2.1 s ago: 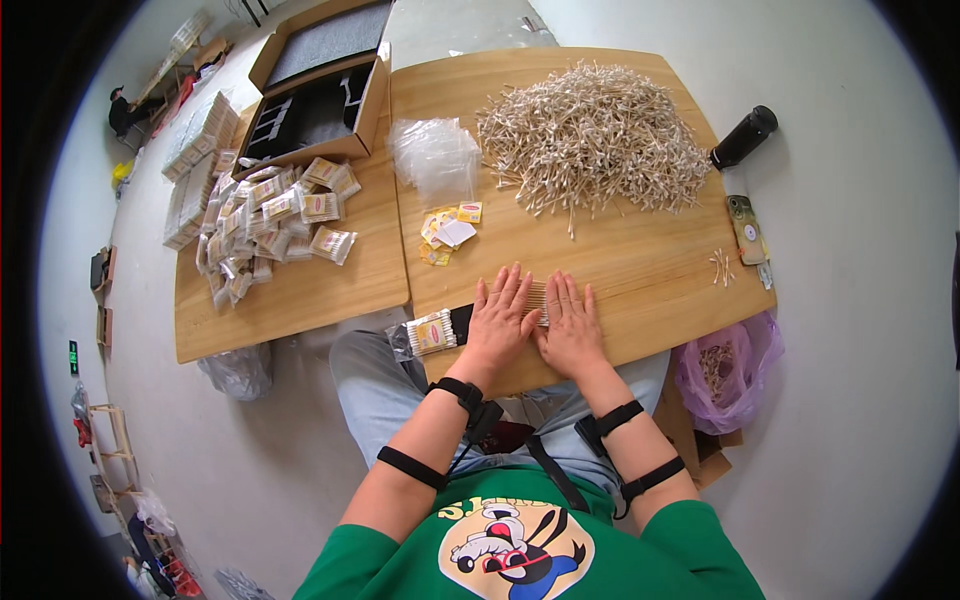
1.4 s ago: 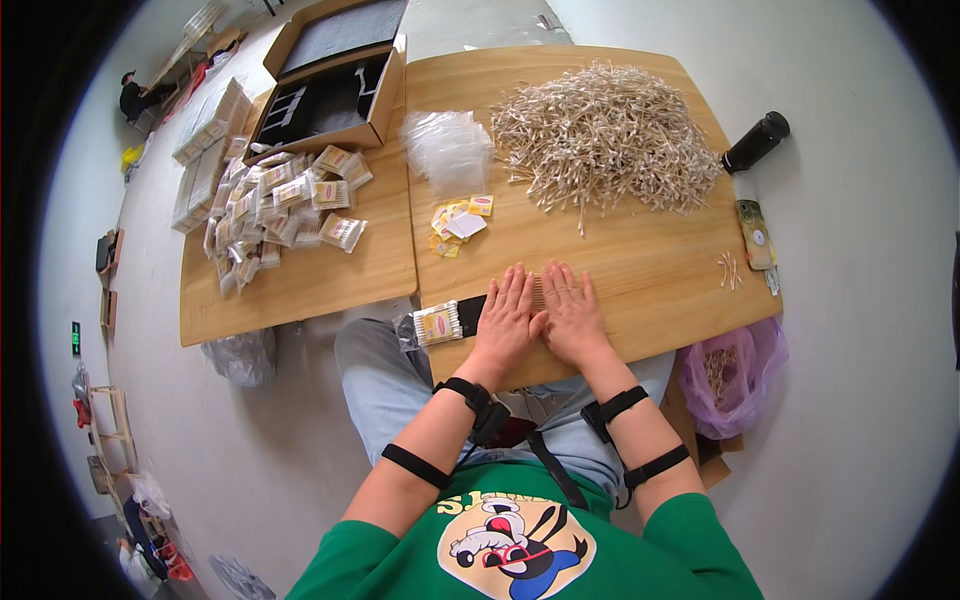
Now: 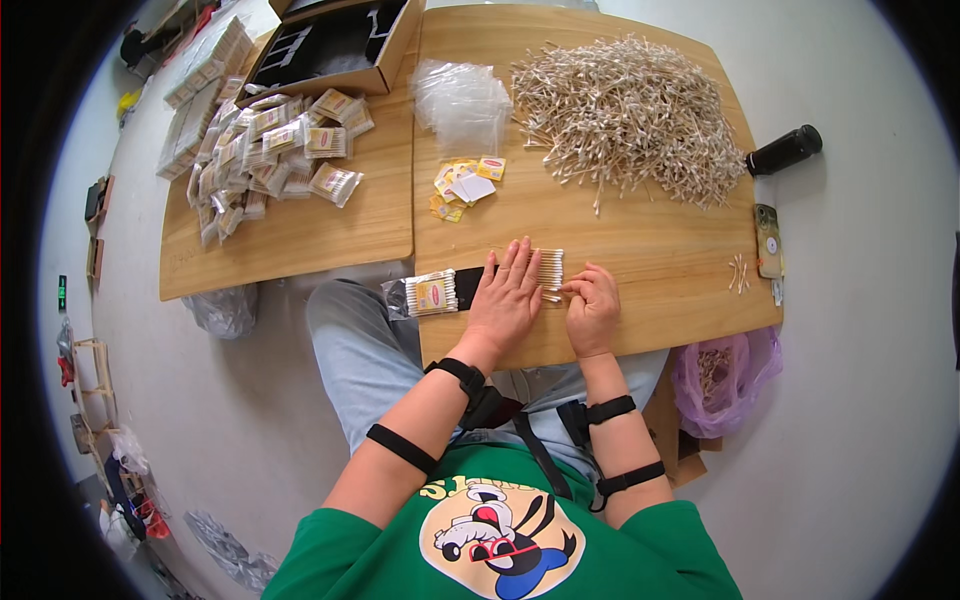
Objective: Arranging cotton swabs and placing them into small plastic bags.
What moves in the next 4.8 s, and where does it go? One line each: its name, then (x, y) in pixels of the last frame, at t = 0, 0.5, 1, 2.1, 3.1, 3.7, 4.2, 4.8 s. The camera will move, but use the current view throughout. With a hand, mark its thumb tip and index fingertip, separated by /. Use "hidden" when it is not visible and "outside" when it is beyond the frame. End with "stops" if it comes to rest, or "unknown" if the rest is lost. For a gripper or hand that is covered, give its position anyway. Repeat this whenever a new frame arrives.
first bunch of cotton swabs: (546, 274) (545, 275) (547, 274) (547, 275) (545, 283) (545, 279) (516, 280) (471, 286)
second bunch of cotton swabs: hidden hidden hidden hidden (543, 243) (580, 220) stops
right hand: (579, 293)/(568, 290) (579, 291)/(567, 287) (578, 292)/(567, 286) (576, 287)/(568, 272) (578, 264)/(565, 254) (547, 296)/(556, 257) (533, 296)/(534, 256) (477, 302)/(473, 263)

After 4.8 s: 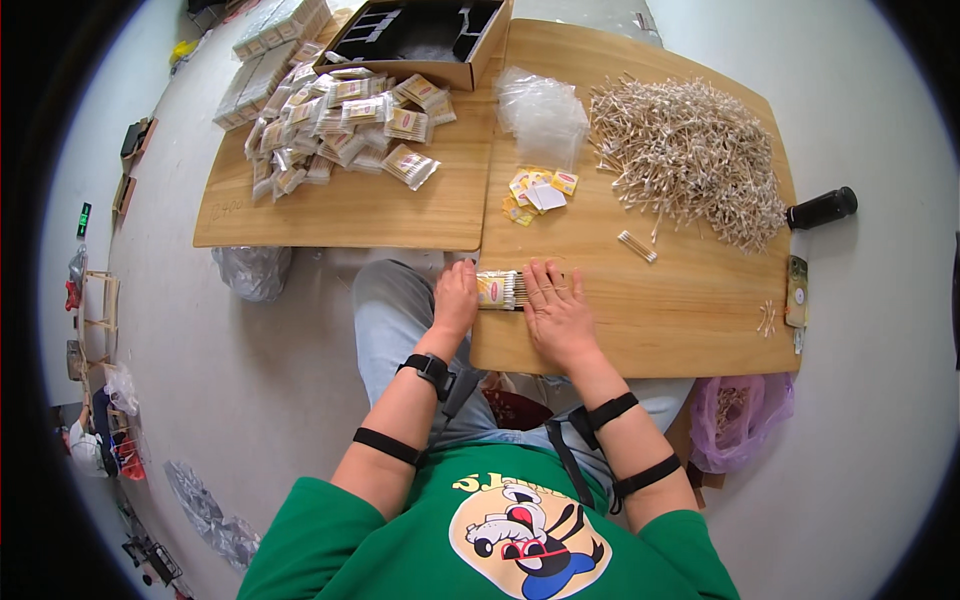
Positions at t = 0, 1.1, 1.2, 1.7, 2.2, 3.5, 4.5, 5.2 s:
first bunch of cotton swabs: (525, 289) (500, 286) (500, 286) hidden hidden hidden hidden hidden
second bunch of cotton swabs: (638, 246) (638, 246) (638, 246) (639, 246) hidden hidden (616, 281) (612, 289)
left hand: (470, 267)/(468, 265) (469, 259)/(468, 282) (465, 259)/(464, 282) (446, 262)/(444, 264) (600, 297)/(602, 264) (601, 304)/(599, 272) (604, 300)/(602, 261) (604, 304)/(604, 266)
right hand: (528, 306)/(531, 268) (493, 319)/(528, 264) (491, 318)/(526, 263) (606, 263)/(642, 233) (595, 301)/(609, 266) (600, 303)/(609, 276) (621, 273)/(630, 265) (622, 274)/(626, 266)

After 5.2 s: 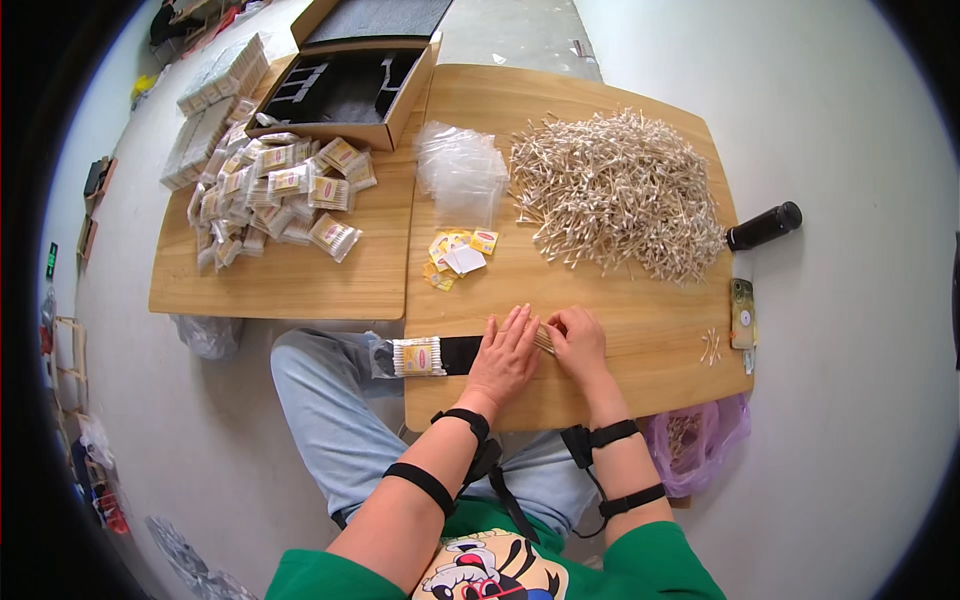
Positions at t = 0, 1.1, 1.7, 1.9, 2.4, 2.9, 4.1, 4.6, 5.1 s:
right hand: (554, 322)/(558, 313) (587, 281)/(593, 282) (553, 318)/(556, 313) (523, 289)/(531, 286) (540, 294)/(546, 293) (563, 288)/(566, 276) (561, 293)/(564, 286) (567, 283)/(577, 279) (595, 284)/(600, 284)

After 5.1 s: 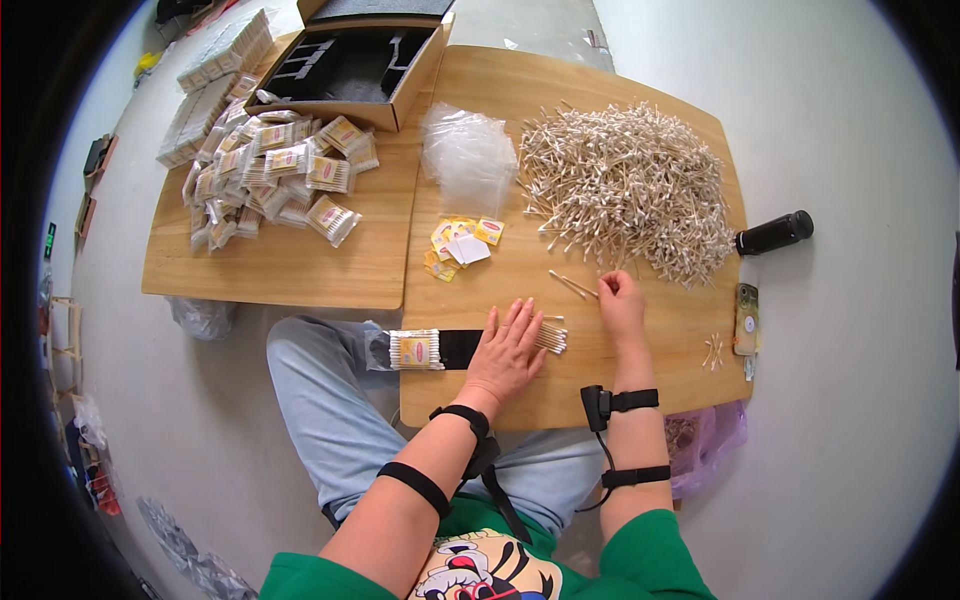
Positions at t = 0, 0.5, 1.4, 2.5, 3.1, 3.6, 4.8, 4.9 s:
bent cotton swab: hidden (636, 273) (670, 330) stops
right hand: (597, 281)/(602, 282) (616, 284)/(617, 283) (560, 296)/(567, 298) (548, 356)/(571, 322) (540, 357)/(559, 320) (538, 352)/(559, 315) (534, 360)/(560, 320) (536, 360)/(565, 320)

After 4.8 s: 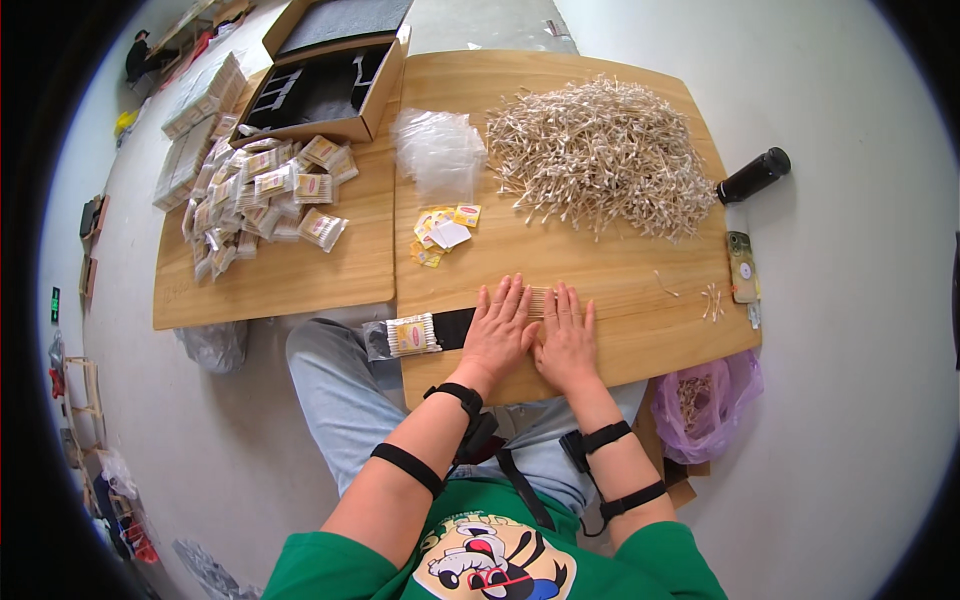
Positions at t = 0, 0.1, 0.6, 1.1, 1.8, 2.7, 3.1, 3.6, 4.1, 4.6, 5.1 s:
right hand: (533, 334)/(552, 290) (535, 334)/(557, 290) (529, 320)/(542, 280) (544, 299)/(550, 267) (560, 283)/(562, 261) (572, 273)/(580, 268) (594, 257)/(597, 259) (620, 265)/(621, 267) (629, 281)/(631, 272) (590, 272)/(592, 268) (573, 280)/(581, 281)

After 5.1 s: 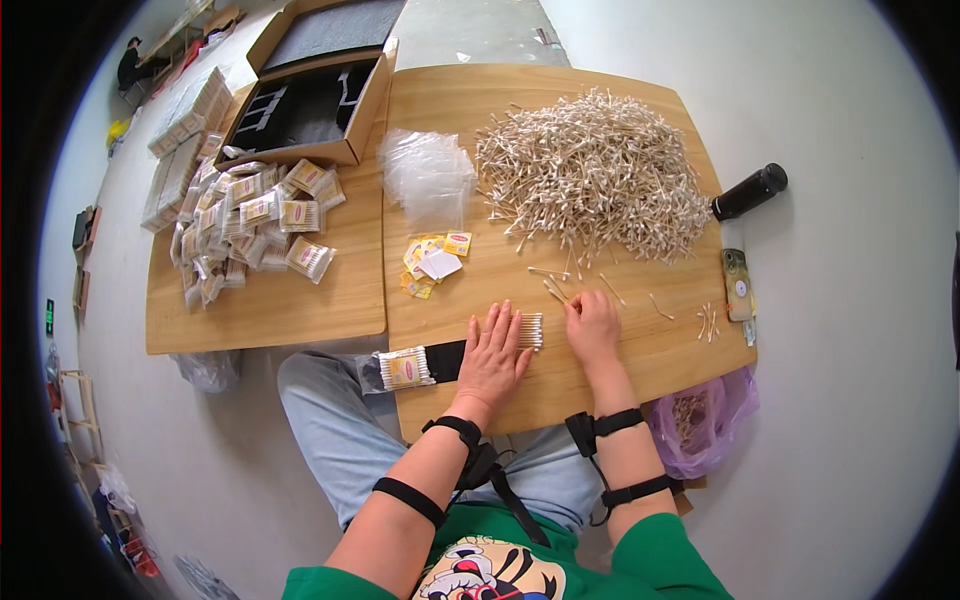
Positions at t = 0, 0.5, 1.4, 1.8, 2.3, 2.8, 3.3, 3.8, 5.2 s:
single cotton swab: (612, 289) (612, 289) (613, 289) (659, 319) stops
right hand: (567, 306)/(575, 307) (535, 295)/(536, 292) (630, 303)/(639, 301) (572, 291)/(576, 290) (537, 278)/(538, 277) (548, 318)/(544, 302) (528, 346)/(534, 303) unknown

